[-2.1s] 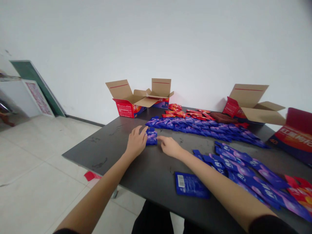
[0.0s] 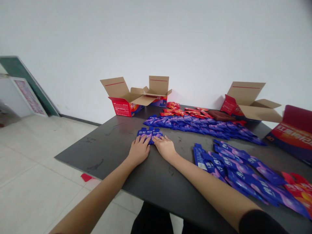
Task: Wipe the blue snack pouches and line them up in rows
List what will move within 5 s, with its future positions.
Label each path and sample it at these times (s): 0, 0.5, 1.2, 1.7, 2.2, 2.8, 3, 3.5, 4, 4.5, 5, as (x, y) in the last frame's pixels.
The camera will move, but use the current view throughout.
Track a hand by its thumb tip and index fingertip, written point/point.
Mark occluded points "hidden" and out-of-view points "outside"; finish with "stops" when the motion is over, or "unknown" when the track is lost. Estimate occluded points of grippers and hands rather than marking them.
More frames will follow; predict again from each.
blue snack pouch: (210, 159) (209, 159) (209, 159) (201, 140) (171, 132) (165, 135) stops
blue snack pouch: hidden hidden hidden hidden hidden (221, 163) (221, 163) (221, 163) (215, 160) (211, 144) (176, 132)
left hand: (149, 145)/(150, 137) (156, 145)/(159, 140) (206, 164)/(210, 153) (191, 137)/(190, 145) (157, 144)/(157, 136) (155, 144)/(156, 137) (155, 144)/(155, 136) (190, 155)/(197, 149) (207, 161)/(208, 155) (201, 142)/(197, 143) (165, 140)/(166, 137)
right hand: (156, 143)/(152, 139) (189, 152)/(185, 146) (217, 160)/(209, 156) (214, 146)/(211, 143) (173, 136)/(168, 131) (164, 143)/(161, 139) (164, 146)/(161, 139) (228, 169)/(224, 160) (218, 164)/(211, 157) (220, 149)/(216, 142) (184, 138)/(176, 132)

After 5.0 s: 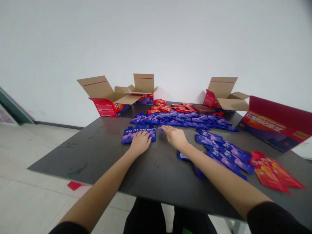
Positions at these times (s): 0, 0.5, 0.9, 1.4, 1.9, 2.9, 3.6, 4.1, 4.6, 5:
blue snack pouch: (162, 129) (157, 135) (159, 133) stops
blue snack pouch: (199, 171) (199, 171) (199, 171) (209, 166) (210, 162) (165, 131) (162, 135) (171, 133) stops
blue snack pouch: (183, 154) (183, 154) (183, 154) (183, 154) (183, 154) (183, 154) (183, 154) (183, 154) (203, 156) (181, 139)
left hand: (151, 138)/(152, 134) (151, 139)/(152, 134) (171, 150)/(176, 146) (197, 167)/(203, 162) (197, 160)/(199, 156) (169, 155)/(168, 142) (160, 148)/(160, 136) (160, 146)/(162, 138) (178, 148)/(180, 150) (177, 132)/(174, 139)
right hand: (167, 134)/(160, 129) (158, 144)/(154, 138) (199, 164)/(196, 157) (216, 174)/(209, 161) (199, 169)/(203, 155) (171, 136)/(167, 132) (162, 143)/(163, 131) (170, 150)/(173, 134) (205, 158)/(201, 149) (188, 153)/(178, 142)

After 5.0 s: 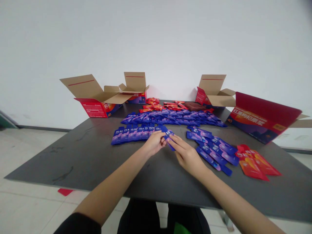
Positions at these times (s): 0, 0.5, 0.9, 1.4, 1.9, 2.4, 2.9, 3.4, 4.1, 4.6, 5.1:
blue snack pouch: (169, 137) (166, 131) stops
blue snack pouch: (213, 154) (213, 154) (213, 154) (208, 156) (191, 135) (171, 132) (174, 130) stops
blue snack pouch: (200, 132) (200, 132) (200, 132) (200, 132) (200, 132) (200, 132) (199, 131) (202, 129) (177, 131) (184, 129) (184, 129)
blue snack pouch: (197, 137) (197, 137) (197, 137) (197, 137) (197, 137) (197, 137) (197, 137) (197, 137) (197, 137) (204, 131) (198, 134)
left hand: (166, 130)/(164, 137) (165, 142)/(166, 139) (167, 142)/(170, 136) (175, 150)/(179, 148) (169, 144)/(170, 136) (168, 143)/(170, 137) (176, 144)/(179, 137) (172, 143)/(177, 135) (173, 143)/(175, 135) (181, 140)/(184, 133) (190, 137)/(187, 140)
right hand: (177, 151)/(167, 140) (167, 139)/(162, 134) (184, 139)/(176, 134) (203, 164)/(205, 154) (196, 140)/(192, 134) (177, 141)/(171, 132) (197, 135)/(199, 126) (203, 131)/(200, 126) (177, 133)/(176, 130) (203, 133)/(198, 131) (200, 137)/(197, 132)

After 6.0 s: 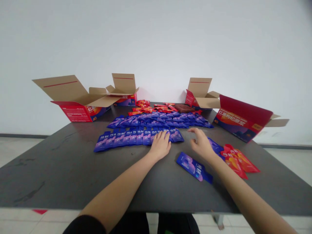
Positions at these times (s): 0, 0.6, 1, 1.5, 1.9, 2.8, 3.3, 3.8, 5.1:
blue snack pouch: (193, 167) (190, 150) (192, 151) (185, 133) (184, 137) (182, 134) stops
blue snack pouch: (219, 154) (219, 154) (219, 154) (219, 154) (219, 154) (206, 151) (200, 151) (189, 134) (187, 133)
blue snack pouch: (216, 146) (216, 146) (216, 146) (216, 146) (216, 146) (216, 146) (216, 146) (216, 146) (193, 133)
left hand: (170, 143)/(171, 134) (188, 152)/(189, 152) (185, 151)/(185, 150) (176, 147)/(179, 138) (177, 149)/(180, 140) (178, 150)/(182, 143) (192, 149)/(189, 154) (187, 138)/(187, 130) (190, 145)/(192, 139)
right hand: (192, 143)/(186, 135) (198, 150)/(193, 150) (196, 151)/(188, 148) (192, 137)/(184, 133) (193, 140)/(185, 139) (207, 154)/(207, 148) (205, 153)/(201, 148) (193, 136)/(187, 132) (196, 137)/(192, 133)

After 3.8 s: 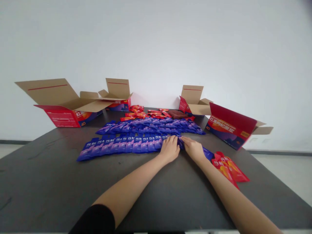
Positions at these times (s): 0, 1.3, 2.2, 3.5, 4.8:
blue snack pouch: (208, 153) (184, 141) (188, 142) (188, 142) (182, 145)
red snack pouch: (225, 172) (225, 172) (227, 178) (100, 189) (111, 196)
left hand: (178, 146)/(179, 137) (182, 153)/(184, 147) (183, 156)/(189, 152) (93, 163)/(98, 156) (142, 160)/(149, 151)
right hand: (185, 143)/(179, 139) (188, 145)/(185, 140) (232, 190)/(223, 178) (97, 204)/(98, 182) (193, 148)/(186, 143)

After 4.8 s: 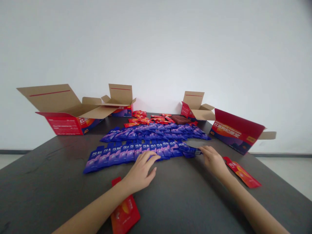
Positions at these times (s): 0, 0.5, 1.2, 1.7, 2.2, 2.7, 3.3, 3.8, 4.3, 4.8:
blue snack pouch: (175, 148) (175, 148) (175, 148) (175, 148) (175, 148) (175, 148) (175, 148) (177, 149) (173, 142) (186, 165)
blue snack pouch: (182, 146) (182, 146) (182, 146) (182, 146) (182, 146) (182, 146) (183, 149) (190, 156) (198, 149) (193, 158)
blue snack pouch: (189, 151) (169, 161) (169, 163) (192, 125) (184, 131) (182, 127) hidden hidden hidden hidden
blue snack pouch: (192, 150) (177, 158) (173, 160) (193, 126) (185, 131) (184, 128) hidden hidden hidden hidden
left hand: (156, 168)/(163, 158) (163, 167)/(163, 167) (168, 174)/(165, 170) (155, 165)/(158, 160) (154, 171)/(161, 170) (150, 165)/(157, 165) (147, 162)/(152, 163) (173, 160)/(178, 152) (185, 155)/(183, 150) (204, 192)/(192, 165)
right hand: (204, 153)/(196, 149) (192, 152)/(185, 148) (177, 163)/(173, 146) (189, 128)/(187, 124) (182, 130)/(180, 127) (184, 130)/(181, 126) (177, 155)/(176, 146) (191, 160)/(186, 149) (202, 154)/(199, 151) (198, 164)/(191, 157)

